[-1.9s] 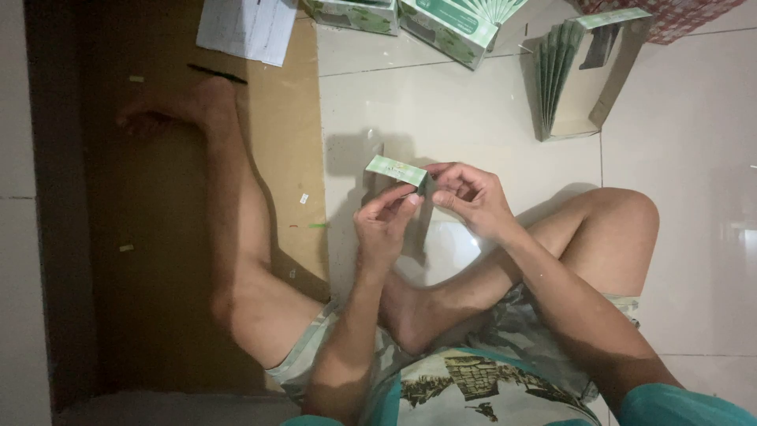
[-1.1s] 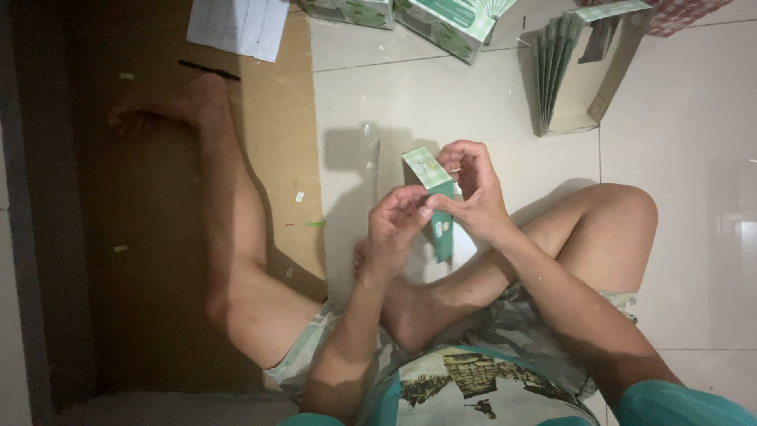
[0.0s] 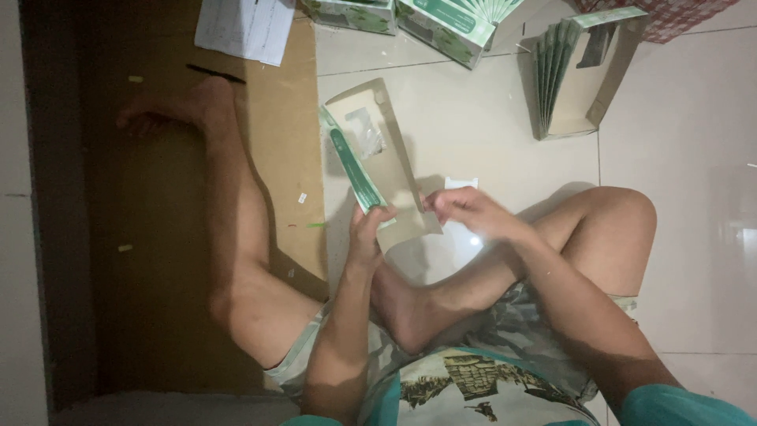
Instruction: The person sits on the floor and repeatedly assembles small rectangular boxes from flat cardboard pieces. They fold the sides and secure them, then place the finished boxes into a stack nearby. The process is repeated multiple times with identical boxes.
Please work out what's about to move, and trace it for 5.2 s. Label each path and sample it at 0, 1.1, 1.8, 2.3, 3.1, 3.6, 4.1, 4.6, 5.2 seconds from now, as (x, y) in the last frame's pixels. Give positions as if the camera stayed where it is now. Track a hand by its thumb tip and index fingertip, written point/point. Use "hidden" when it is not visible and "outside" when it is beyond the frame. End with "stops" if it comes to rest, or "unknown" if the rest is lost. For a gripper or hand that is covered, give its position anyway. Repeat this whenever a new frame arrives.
green printed cardboard box: (373, 166) (401, 146) (359, 169) (381, 187) (402, 196) (423, 143) (630, 61) (611, 63) (610, 79)
left hand: (393, 209)/(388, 189) (414, 197)/(351, 167) (423, 204)/(414, 196) (434, 206)/(444, 201) (418, 204)/(414, 202) (425, 193)/(429, 185) (572, 72)/(591, 9) (555, 69)/(611, 13) (409, 188)/(372, 168)
right hand: (434, 200)/(430, 219) (438, 189)/(447, 173) (424, 203)/(425, 203) (442, 179)/(441, 150) (423, 205)/(420, 198) (437, 210)/(445, 203) (607, 143)/(581, 123) (580, 141)/(566, 125) (515, 190)/(525, 195)

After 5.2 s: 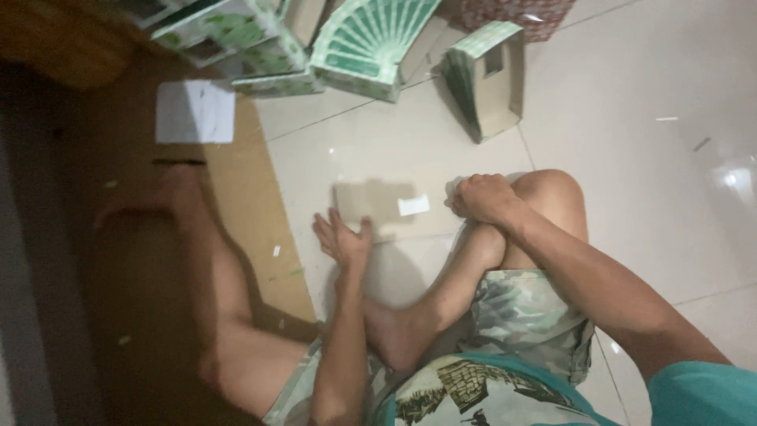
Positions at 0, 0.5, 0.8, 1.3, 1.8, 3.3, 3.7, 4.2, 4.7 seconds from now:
green printed cardboard box: (394, 209) (391, 207) (393, 212) (392, 214) (395, 218) (340, 155) (334, 184) (320, 192) (326, 203)
left hand: (368, 219)/(332, 209) (390, 229)/(366, 212) (346, 209)/(328, 179) (372, 221)/(378, 216) (386, 268)/(386, 253) (353, 222)/(344, 209) (341, 220)/(306, 217) (377, 223)/(371, 220) (357, 223)/(357, 215)
right hand: (457, 198)/(469, 200) (415, 229)/(426, 211) (438, 201)/(430, 162) (401, 208)/(409, 205) (432, 247)/(424, 229) (368, 220)/(368, 197) (376, 219)/(381, 207) (373, 213)/(378, 218) (359, 236)/(360, 211)

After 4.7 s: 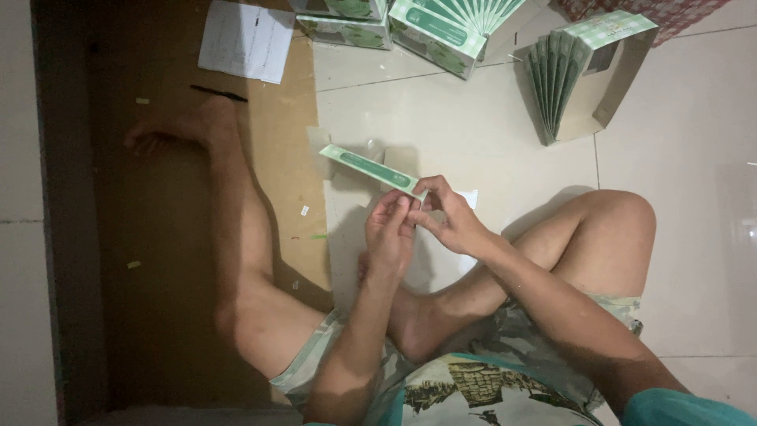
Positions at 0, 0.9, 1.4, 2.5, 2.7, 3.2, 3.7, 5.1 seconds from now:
green printed cardboard box: (373, 172) (402, 201) (415, 211) (364, 182) (377, 169) (405, 143) (398, 158) (401, 206)
left hand: (404, 200)/(404, 192) (424, 208)/(420, 207) (387, 199)/(386, 192) (378, 204)/(393, 179) (351, 204)/(383, 185) (393, 203)/(379, 188) (411, 204)/(349, 178) (412, 206)/(412, 201)
right hand: (406, 217)/(412, 190) (426, 207)/(427, 208) (439, 181)/(432, 157) (414, 226)/(417, 244) (413, 214)/(420, 228) (420, 201)/(423, 202) (432, 200)/(443, 186) (424, 209)/(427, 180)

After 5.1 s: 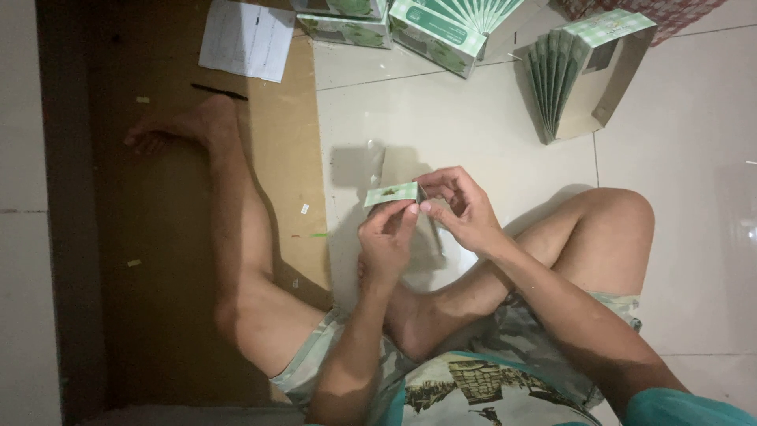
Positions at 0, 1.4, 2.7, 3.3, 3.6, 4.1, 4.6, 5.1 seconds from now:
green printed cardboard box: (400, 204) (572, 180) (611, 72) (613, 80) stops
green printed cardboard box: (439, 192) (439, 192) (439, 192) (439, 192) (430, 199) (424, 203) stops
left hand: (411, 204)/(411, 199) (466, 203)/(459, 169) (525, 93)/(518, 62) (414, 207)/(376, 180) (430, 207)/(406, 184) (384, 191)/(390, 175) (416, 234)/(413, 202) (404, 212)/(411, 195)
right hand: (423, 207)/(426, 178) (486, 229)/(482, 218) (568, 137)/(577, 138) (491, 195)/(503, 186) (449, 206)/(465, 194) (451, 189)/(439, 165) (444, 241)/(440, 209) (455, 203)/(444, 187)

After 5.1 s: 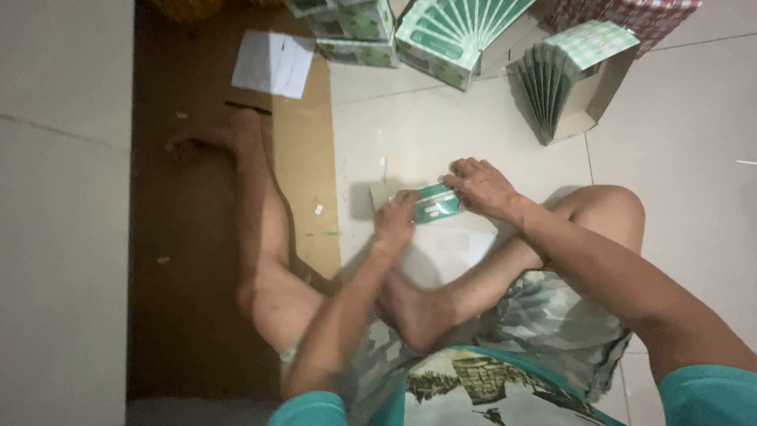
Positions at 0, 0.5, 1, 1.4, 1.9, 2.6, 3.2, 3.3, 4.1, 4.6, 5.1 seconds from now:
green printed cardboard box: (433, 201) (430, 200) (404, 143) (434, 144) (394, 146) (361, 171) (376, 171) (375, 171) (400, 192) (399, 175) (419, 215)
left hand: (412, 211)/(419, 196) (451, 219)/(442, 192) (400, 196)/(414, 192) (415, 208)/(409, 187) (410, 192)/(360, 180) (433, 209)/(423, 206) (406, 197)/(404, 186) (413, 195)/(411, 182) (429, 206)/(427, 203) (416, 200)/(409, 189) (389, 193)/(390, 187)
right hand: (459, 200)/(448, 185) (473, 185)/(473, 178) (430, 191)/(432, 192) (411, 199)/(426, 160) (428, 196)/(436, 163) (424, 206)/(428, 209) (414, 213)/(410, 190) (428, 192)/(421, 173) (431, 204)/(434, 202) (419, 206)/(410, 192) (443, 190)/(432, 168)

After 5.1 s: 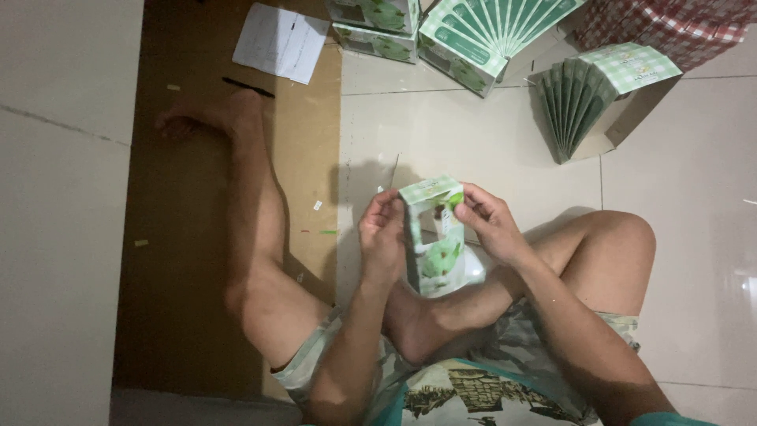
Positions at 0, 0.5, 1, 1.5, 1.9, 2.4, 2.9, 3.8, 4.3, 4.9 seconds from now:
green printed cardboard box: (434, 234) (442, 179) (382, 195) (433, 158) (411, 169) (388, 179) (389, 194) (411, 212) (452, 173) (662, 177)
left hand: (398, 203)/(399, 196) (436, 230)/(418, 192) (364, 200)/(415, 187) (411, 210)/(402, 196) (421, 212)/(367, 183) (440, 226)/(429, 218) (414, 208)/(420, 203) (429, 223)/(427, 218) (447, 219)/(410, 195) (610, 149)/(614, 147)
right hand: (456, 206)/(445, 181) (483, 183)/(470, 180) (414, 237)/(416, 245) (437, 213)/(437, 191) (444, 211)/(453, 198) (443, 218)/(443, 222) (427, 220)/(427, 195) (437, 222)/(435, 221) (467, 234)/(465, 232) (587, 187)/(593, 205)

